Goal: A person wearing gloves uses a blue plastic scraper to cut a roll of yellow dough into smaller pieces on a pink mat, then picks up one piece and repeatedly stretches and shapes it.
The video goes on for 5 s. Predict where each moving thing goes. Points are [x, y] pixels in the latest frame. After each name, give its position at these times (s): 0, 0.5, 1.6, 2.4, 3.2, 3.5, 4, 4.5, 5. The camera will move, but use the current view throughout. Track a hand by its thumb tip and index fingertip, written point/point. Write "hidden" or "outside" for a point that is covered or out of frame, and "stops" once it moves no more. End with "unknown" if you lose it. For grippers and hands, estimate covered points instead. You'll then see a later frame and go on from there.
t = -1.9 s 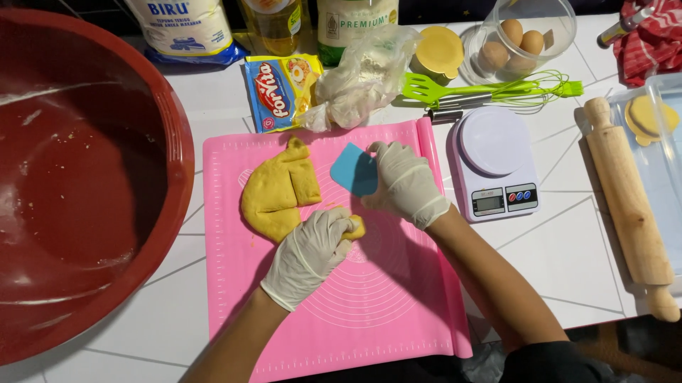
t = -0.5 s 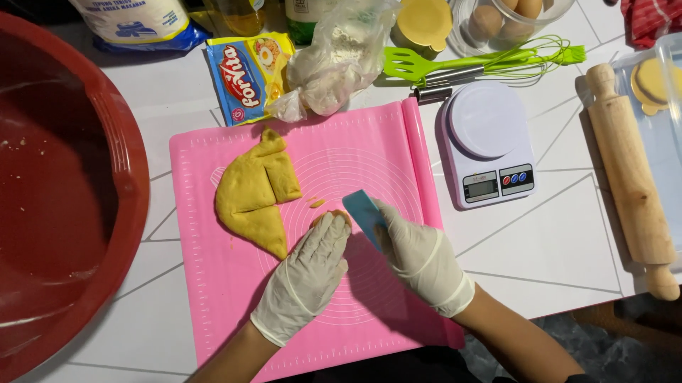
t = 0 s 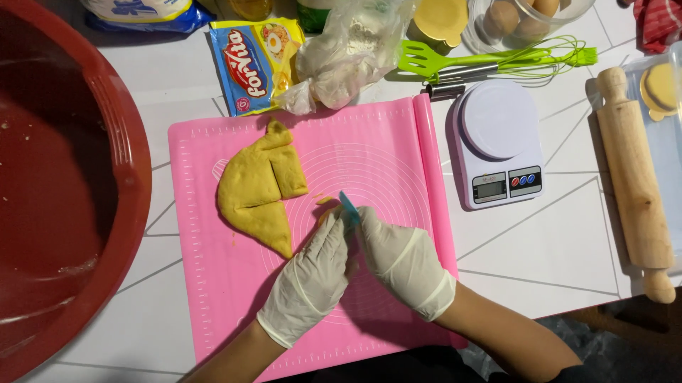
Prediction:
blue plastic scraper: [348, 210] [360, 220] [393, 182] stops
small yellow dough piece: [330, 215] [334, 211] [334, 225] [366, 225] [507, 124] [517, 130] [517, 130] [517, 130] [503, 121]
left hand: [360, 258]/[352, 221] [348, 252]/[344, 224] [338, 237]/[332, 209] [366, 217]/[358, 197] [341, 232]/[339, 206] [340, 235]/[346, 223] [346, 245]/[351, 224] [342, 243]/[348, 225] [341, 233]/[343, 214]
right hand: [364, 228]/[365, 222] [378, 237]/[385, 242] [399, 181]/[412, 139] [357, 262]/[368, 191] [502, 134]/[532, 107] [483, 155]/[510, 125] [420, 214]/[419, 210] [482, 186]/[472, 174] [490, 138]/[514, 99]

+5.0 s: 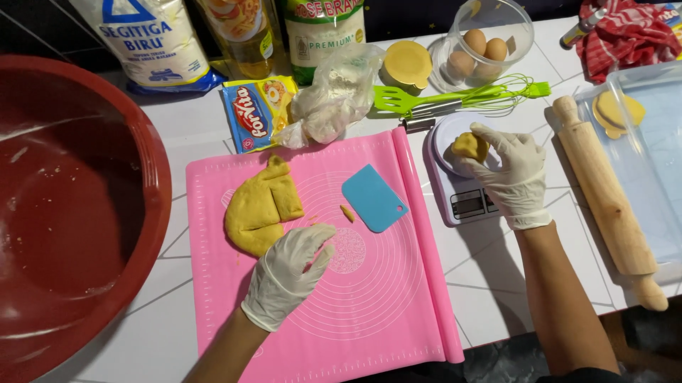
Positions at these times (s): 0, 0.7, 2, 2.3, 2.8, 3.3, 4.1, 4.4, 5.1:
small yellow dough piece: [469, 148] [317, 175] [328, 154] [338, 151] [343, 163] [346, 162] [347, 159] [353, 164] [348, 154]
left hand: [329, 247]/[330, 230] [347, 175]/[342, 155] [343, 160]/[335, 136] [358, 158]/[352, 129] [355, 184]/[347, 157] [340, 175]/[336, 162] [363, 169]/[359, 164] [359, 184]/[352, 172] [347, 170]/[339, 155]
right hand: [460, 163]/[475, 129] [327, 197]/[329, 132] [341, 158]/[345, 136] [345, 161]/[349, 136] [349, 166]/[351, 148] [336, 171]/[337, 138] [350, 154]/[351, 135] [355, 157]/[361, 157] [348, 149]/[357, 161]

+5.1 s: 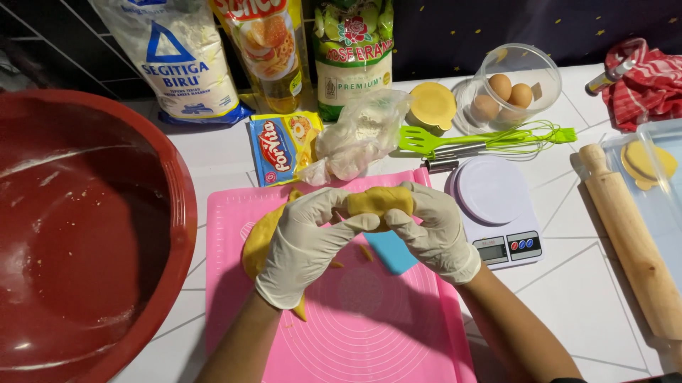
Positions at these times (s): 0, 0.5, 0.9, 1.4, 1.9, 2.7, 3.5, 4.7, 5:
small yellow dough piece: [379, 204] [380, 212] [366, 204] [327, 222] [313, 220] [316, 214] [314, 216] [308, 219] [303, 218]
left hand: [377, 220]/[369, 204] [371, 209]/[366, 211] [372, 214]/[360, 200] [279, 158]/[349, 148] [278, 166]/[349, 145] [267, 170]/[346, 144] [275, 169]/[345, 142] [266, 157]/[346, 144] [261, 154]/[344, 137]
right hand: [380, 201]/[389, 213] [396, 198]/[394, 220] [370, 197]/[369, 181] [343, 264]/[336, 201] [322, 304]/[316, 219] [327, 318]/[301, 236] [318, 311]/[306, 227] [331, 279]/[319, 223] [336, 259]/[321, 221]

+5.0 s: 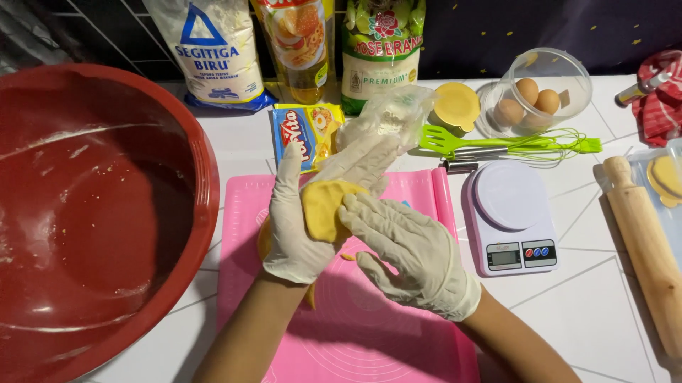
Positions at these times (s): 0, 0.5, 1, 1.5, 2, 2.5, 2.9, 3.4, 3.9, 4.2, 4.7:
small yellow dough piece: [330, 211] [339, 219] [351, 208] [339, 213] [366, 196] [391, 199] [394, 209] [393, 213] [398, 225] [399, 224] [389, 201]
left hand: [295, 144]/[376, 133] [315, 154]/[388, 149] [314, 158]/[388, 154] [293, 154]/[372, 138] [355, 184]/[353, 134] [414, 194]/[409, 171] [417, 205]/[409, 186] [400, 202]/[396, 195] [397, 209]/[396, 212] [392, 208]/[393, 213] [388, 188]/[387, 171]
right hand: [359, 254]/[348, 215] [347, 275]/[350, 204] [327, 297]/[324, 221] [380, 264]/[339, 223] [374, 207]/[382, 211] [387, 201]/[401, 179] [403, 189]/[407, 201] [404, 195]/[404, 199] [402, 196]/[404, 205] [394, 194]/[396, 202] [390, 195]/[397, 178]

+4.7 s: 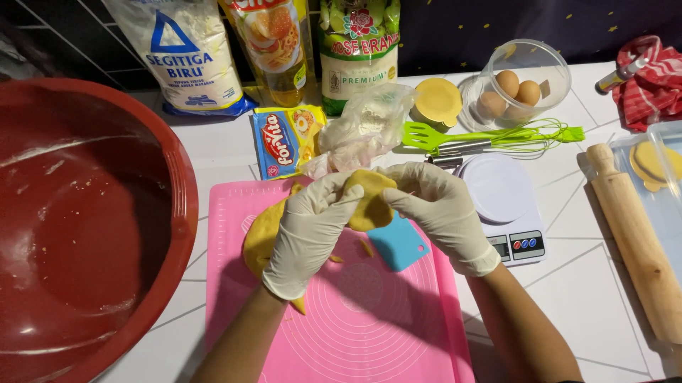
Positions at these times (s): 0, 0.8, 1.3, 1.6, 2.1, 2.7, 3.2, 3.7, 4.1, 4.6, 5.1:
small yellow dough piece: [370, 199] [374, 202] [381, 217] [372, 202] [376, 198] [378, 214] [371, 198] [367, 204] [373, 213] [370, 211] [365, 200]
left hand: [367, 186]/[366, 169] [371, 192]/[367, 190] [381, 200]/[377, 198] [378, 192]/[372, 187] [373, 208]/[363, 215] [391, 219]/[368, 236] [377, 202]/[363, 185] [370, 199]/[364, 184] [373, 193]/[367, 184] [385, 202]/[378, 187] [360, 178]/[356, 163]
right hand: [370, 192]/[377, 175] [372, 196]/[377, 181] [386, 187]/[390, 203] [371, 196]/[378, 186] [388, 186]/[388, 196] [390, 186]/[391, 200] [365, 194]/[373, 167] [368, 197]/[379, 173] [380, 191]/[383, 187] [369, 201]/[378, 192] [374, 204]/[385, 184]

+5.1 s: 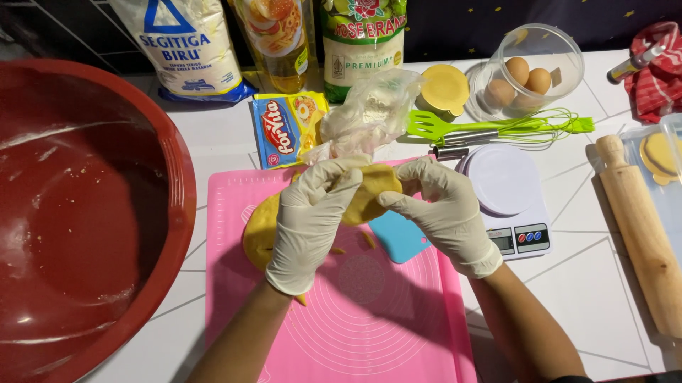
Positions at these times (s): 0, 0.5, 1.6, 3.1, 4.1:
small yellow dough piece: [371, 193] [377, 209] [375, 202] [383, 200] [383, 196]
left hand: [366, 170]/[362, 154] [395, 191]/[384, 177] [379, 182]/[373, 172] [395, 196]/[387, 180] [378, 209]/[370, 196]
right hand: [379, 197]/[391, 176] [381, 189]/[389, 179] [377, 198]/[386, 182] [383, 198]/[393, 182] [389, 180]/[391, 186]

